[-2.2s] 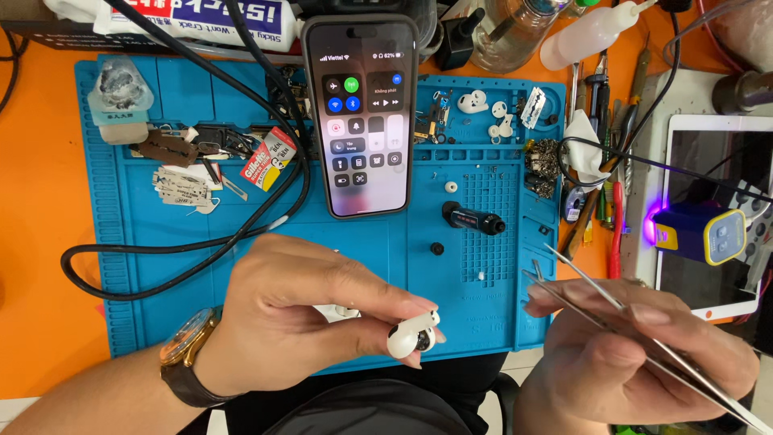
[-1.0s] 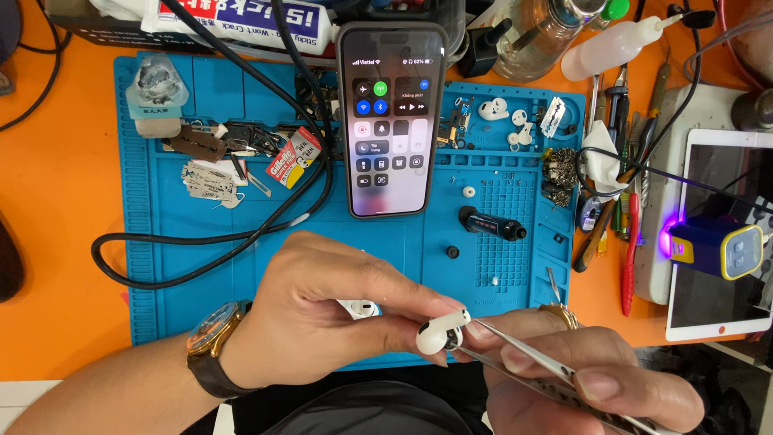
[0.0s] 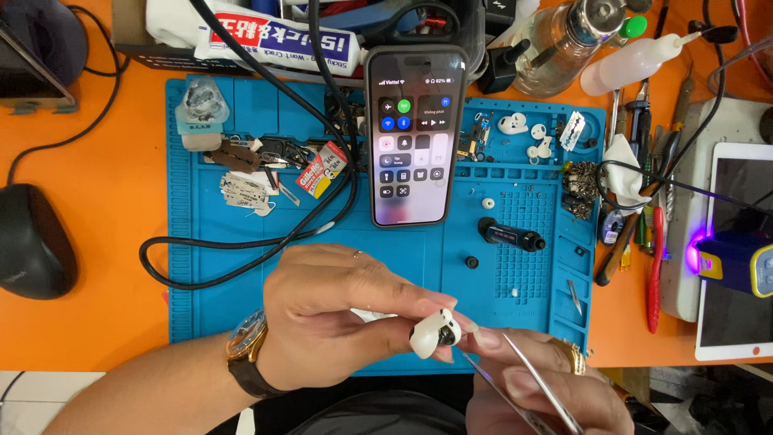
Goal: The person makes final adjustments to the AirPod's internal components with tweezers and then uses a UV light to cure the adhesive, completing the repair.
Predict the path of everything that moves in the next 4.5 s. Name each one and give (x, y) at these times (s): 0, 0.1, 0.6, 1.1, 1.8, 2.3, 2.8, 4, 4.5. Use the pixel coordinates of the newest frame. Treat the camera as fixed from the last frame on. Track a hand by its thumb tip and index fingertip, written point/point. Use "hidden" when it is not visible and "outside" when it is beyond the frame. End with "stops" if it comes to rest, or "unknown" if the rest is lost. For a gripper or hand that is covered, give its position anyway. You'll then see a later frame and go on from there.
opened white AirPod: (434, 334) (432, 336) (433, 332) (434, 331) (433, 333) (433, 333) (431, 330) (424, 321) (424, 317)
metal tweezers: (531, 393) (524, 396) (518, 386) (513, 384) (510, 389) (509, 390) (509, 388) (694, 367) (698, 312)
left hand: (433, 330)/(437, 302) (430, 332)/(435, 305) (434, 331)/(432, 304) (434, 333)/(430, 304) (435, 335)/(431, 304) (436, 336)/(430, 308) (437, 334)/(428, 302) (433, 330)/(424, 294) (431, 332)/(430, 288)
right hand: (568, 431)/(517, 385) (515, 424)/(504, 382) (506, 411)/(499, 369) (533, 408)/(502, 360) (502, 414)/(497, 363) (488, 419)/(492, 368) (487, 389)/(496, 358) (695, 396)/(692, 323) (622, 255)/(639, 267)

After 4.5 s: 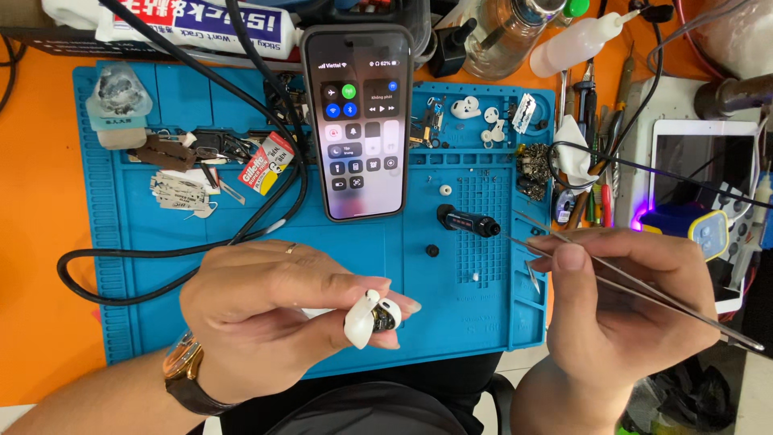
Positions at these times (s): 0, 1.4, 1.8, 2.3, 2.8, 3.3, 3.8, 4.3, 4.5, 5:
opened white AirPod: (370, 319) (387, 314) (385, 318) (387, 317) (388, 320) (387, 323) (388, 324) (400, 352) (398, 364) (397, 363)
metal tweezers: (638, 288) (522, 391) (484, 380) (482, 372) (483, 373) (485, 374) (507, 386) (546, 388) stops
left hand: (379, 334)/(374, 288) (395, 335)/(388, 291) (397, 340)/(392, 298) (396, 338)/(391, 296) (396, 338)/(392, 298) (395, 341)/(393, 302) (393, 343)/(393, 306) (398, 347)/(402, 319) (393, 356)/(401, 330) (396, 356)/(400, 331)
right hand: (568, 237)/(585, 247) (569, 434)/(572, 401) (479, 382)/(492, 369) (483, 345)/(477, 343) (485, 344)/(477, 343) (484, 357)/(491, 348) (531, 421)/(546, 395) (583, 414)/(577, 375) (577, 415)/(570, 378) (561, 418)/(562, 375)

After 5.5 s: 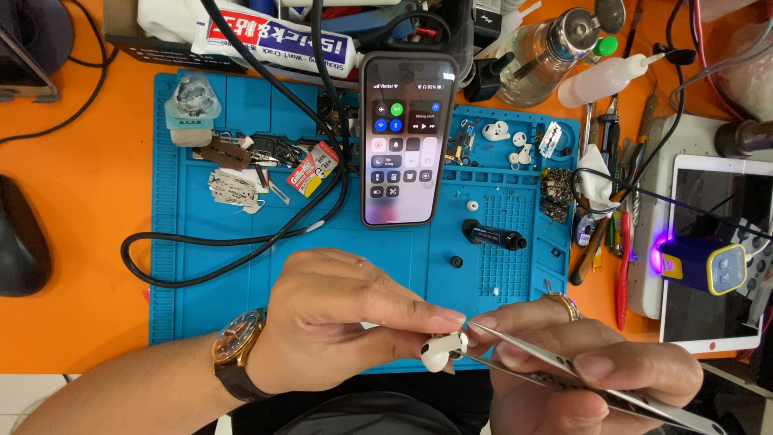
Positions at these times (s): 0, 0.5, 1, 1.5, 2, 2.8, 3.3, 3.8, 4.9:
metal tweezers: (577, 381) (579, 380) (578, 379) (580, 380) (551, 392) (520, 402) (526, 402) (507, 406) (498, 404)
right hand: (599, 404)/(596, 370) (597, 401)/(594, 370) (596, 401)/(595, 370) (601, 399)/(598, 372) outside/(580, 392) (487, 411)/(506, 374) (502, 416)/(511, 370) (491, 403)/(495, 373) (475, 401)/(489, 372)

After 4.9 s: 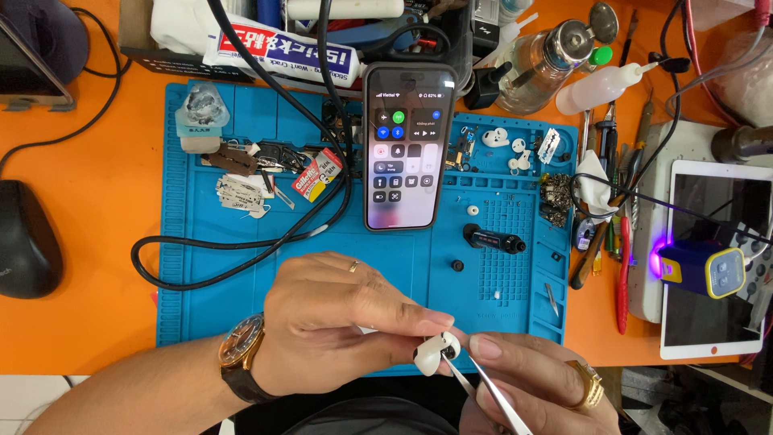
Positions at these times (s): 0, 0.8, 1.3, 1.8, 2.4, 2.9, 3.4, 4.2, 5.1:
opened white AirPod: (435, 353) (437, 353) (436, 353) (435, 353) (434, 350) (435, 352) (434, 353) (433, 353) (409, 303)
metal tweezers: (495, 405) (494, 406) (490, 407) (490, 408) (488, 407) (492, 407) (497, 408) (504, 411) (606, 347)
left hand: (435, 352)/(436, 324) (436, 350)/(439, 323) (435, 348)/(438, 322) (435, 349)/(438, 323) (435, 351)/(437, 323) (437, 352)/(437, 324) (435, 353)/(437, 326) (435, 350)/(436, 321) (427, 322)/(423, 281)
right hand: (473, 403)/(486, 374) (468, 408)/(478, 375) (471, 411)/(482, 376) (469, 412)/(482, 379) (470, 408)/(480, 371) (474, 405)/(477, 369) (475, 414)/(489, 371) (488, 407)/(494, 380) (583, 335)/(589, 326)

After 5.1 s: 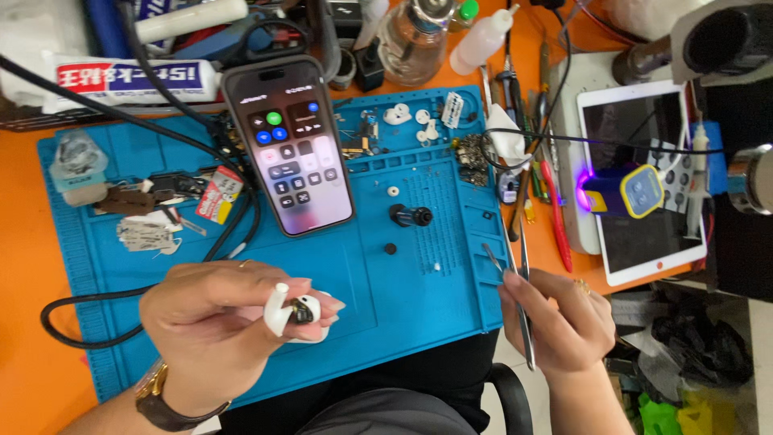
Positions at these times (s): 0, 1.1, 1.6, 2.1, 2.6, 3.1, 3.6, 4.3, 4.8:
opened white AirPod: (291, 311) (404, 277) (584, 259) (593, 250) (598, 254) (542, 273) (524, 287) (510, 297) (516, 297)
metal tweezers: (522, 296) (678, 328) stops
blue and yellow UV lamp: (624, 192) (648, 196) (657, 191) (672, 193) (689, 197) (673, 197) (672, 194) stops
left hand: (316, 324)/(302, 284) (420, 292)/(413, 265) (594, 282)/(587, 252) (599, 277)/(589, 246) (605, 281)/(592, 250) (548, 298)/(539, 272) (534, 312)/(516, 283) (521, 317)/(507, 293) (532, 319)/(525, 292)
right hand: (506, 289)/(508, 279) (637, 218)/(689, 172) (687, 218)/(694, 171) (722, 226)/(698, 164) (741, 228)/(716, 180) (722, 227)/(699, 171) (717, 225)/(697, 175) (713, 223)/(694, 175) (710, 224)/(691, 175)

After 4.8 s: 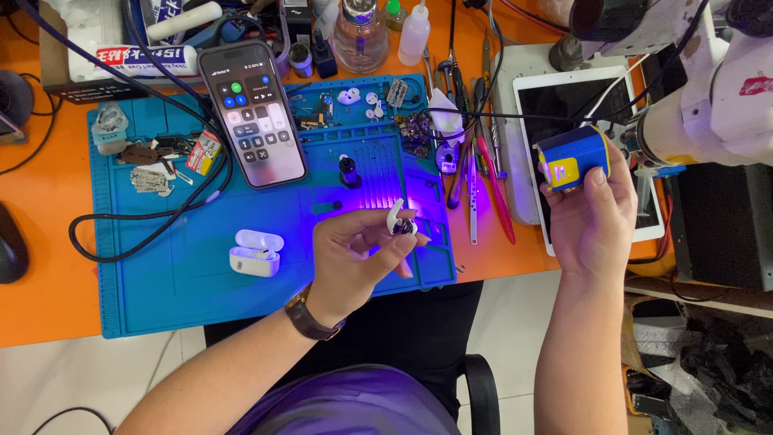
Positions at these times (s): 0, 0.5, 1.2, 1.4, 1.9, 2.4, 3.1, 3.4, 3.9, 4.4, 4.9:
opened white AirPod: (400, 221) (402, 222) (406, 226) (405, 228) (407, 227) (503, 186) (523, 176) stops
blue and yellow UV lamp: (574, 157) (561, 157) (565, 157) (564, 157) (556, 160) (585, 156) (573, 165) (569, 166) stops
left hand: (412, 241)/(408, 218) (415, 241)/(413, 217) (415, 249)/(414, 228) (413, 252)/(414, 231) (419, 249)/(419, 226) (507, 208)/(501, 184) (519, 190)/(517, 171) (519, 192)/(515, 174) (517, 193)/(512, 174) (525, 186)/(520, 167) (523, 184)/(517, 165)
right hand: (594, 174)/(594, 139) (574, 172)/(587, 133) (559, 171)/(596, 133) (545, 170)/(591, 132) (544, 174)/(583, 137) (607, 176)/(600, 146) (592, 184)/(609, 146) (587, 185)/(605, 147) stops

